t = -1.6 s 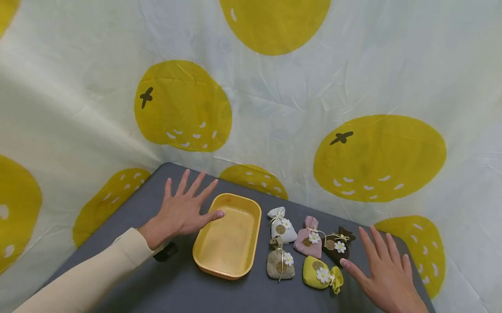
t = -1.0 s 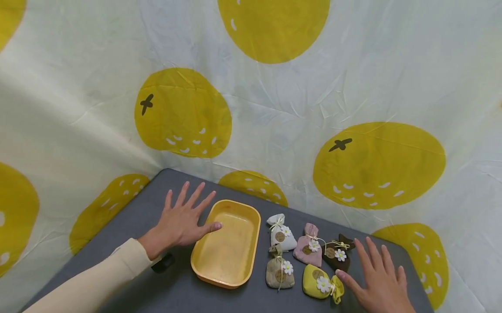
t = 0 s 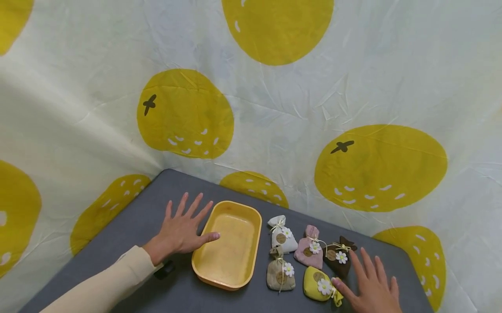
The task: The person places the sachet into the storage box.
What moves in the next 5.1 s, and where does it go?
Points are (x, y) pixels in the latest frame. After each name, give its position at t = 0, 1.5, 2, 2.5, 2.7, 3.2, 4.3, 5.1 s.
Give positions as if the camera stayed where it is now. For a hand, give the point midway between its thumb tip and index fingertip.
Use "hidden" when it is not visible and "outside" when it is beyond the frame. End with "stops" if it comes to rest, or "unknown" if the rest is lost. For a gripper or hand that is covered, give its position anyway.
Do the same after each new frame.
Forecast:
left hand: (219, 218) (215, 226) (212, 225) (208, 229) stops

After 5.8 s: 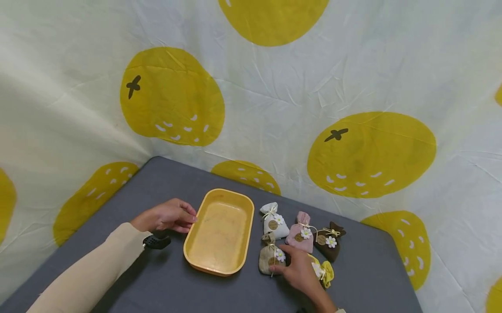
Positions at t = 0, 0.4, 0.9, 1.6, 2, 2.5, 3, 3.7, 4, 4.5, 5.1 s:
tan burlap sachet: (271, 256) (270, 257) (272, 249) (259, 224) (248, 213) (236, 199) (231, 190) (226, 194) (224, 196) (220, 200) (218, 204)
right hand: (278, 259) (280, 259) (283, 251) (269, 226) (258, 214) (246, 200) (239, 191) (235, 195) (233, 198) (230, 202) (227, 207)

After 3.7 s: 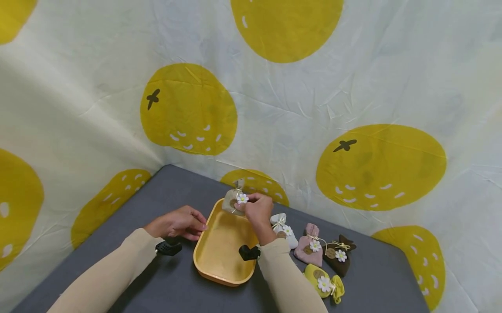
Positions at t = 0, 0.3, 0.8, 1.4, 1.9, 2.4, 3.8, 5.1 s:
tan burlap sachet: (235, 201) (233, 203) (230, 207) (227, 211) (226, 214) stops
dark brown sachet: (338, 256) (338, 256) (338, 256) (338, 256) (338, 256) (338, 256) (339, 254) (331, 236)
right hand: (244, 203) (242, 206) (239, 210) (236, 215) (236, 218) (249, 212) (355, 253) (346, 235)

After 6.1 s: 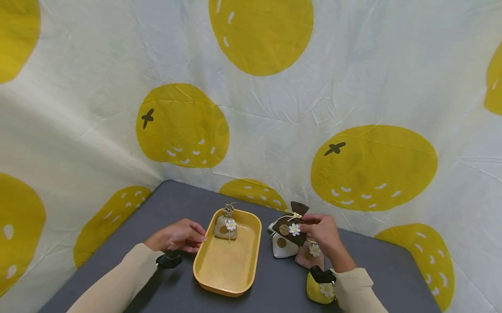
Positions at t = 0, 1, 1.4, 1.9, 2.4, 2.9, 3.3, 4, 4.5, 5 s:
dark brown sachet: (291, 226) (258, 216) (250, 217) (247, 221) (245, 223) stops
pink sachet: (310, 254) (310, 254) (310, 254) (310, 254) (310, 254) (310, 254) (310, 254) (310, 254) (308, 248) (309, 244)
right hand: (305, 224) (271, 216) (262, 215) (258, 219) (255, 222) (253, 228) (266, 225) (328, 244) (320, 252) (322, 248)

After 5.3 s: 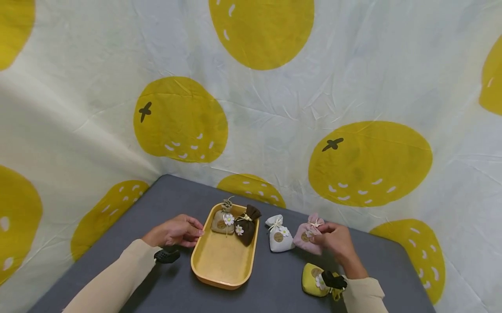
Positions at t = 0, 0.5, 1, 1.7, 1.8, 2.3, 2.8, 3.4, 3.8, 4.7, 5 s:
pink sachet: (309, 236) (296, 231) (280, 229) (253, 225) (251, 225) (232, 222) (224, 221) (218, 233) stops
right hand: (320, 238) (307, 234) (290, 231) (263, 226) (260, 226) (241, 223) (232, 222) (229, 232) (236, 225) (289, 236) (291, 237)

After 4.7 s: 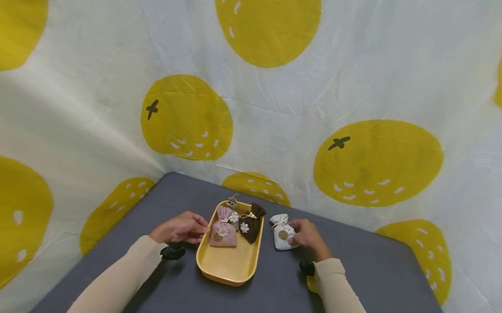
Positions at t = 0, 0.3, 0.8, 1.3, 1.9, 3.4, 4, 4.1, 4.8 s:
white sachet: (283, 234) (286, 235) (287, 231) (293, 218) (276, 221) (251, 228) (249, 242) stops
yellow sachet: (312, 283) (312, 283) (312, 283) (312, 283) (312, 283) (312, 283) (312, 283) (312, 283) (317, 270)
right hand: (294, 236) (295, 236) (297, 234) (302, 222) (283, 226) (257, 238) (275, 244) (293, 251) (329, 272)

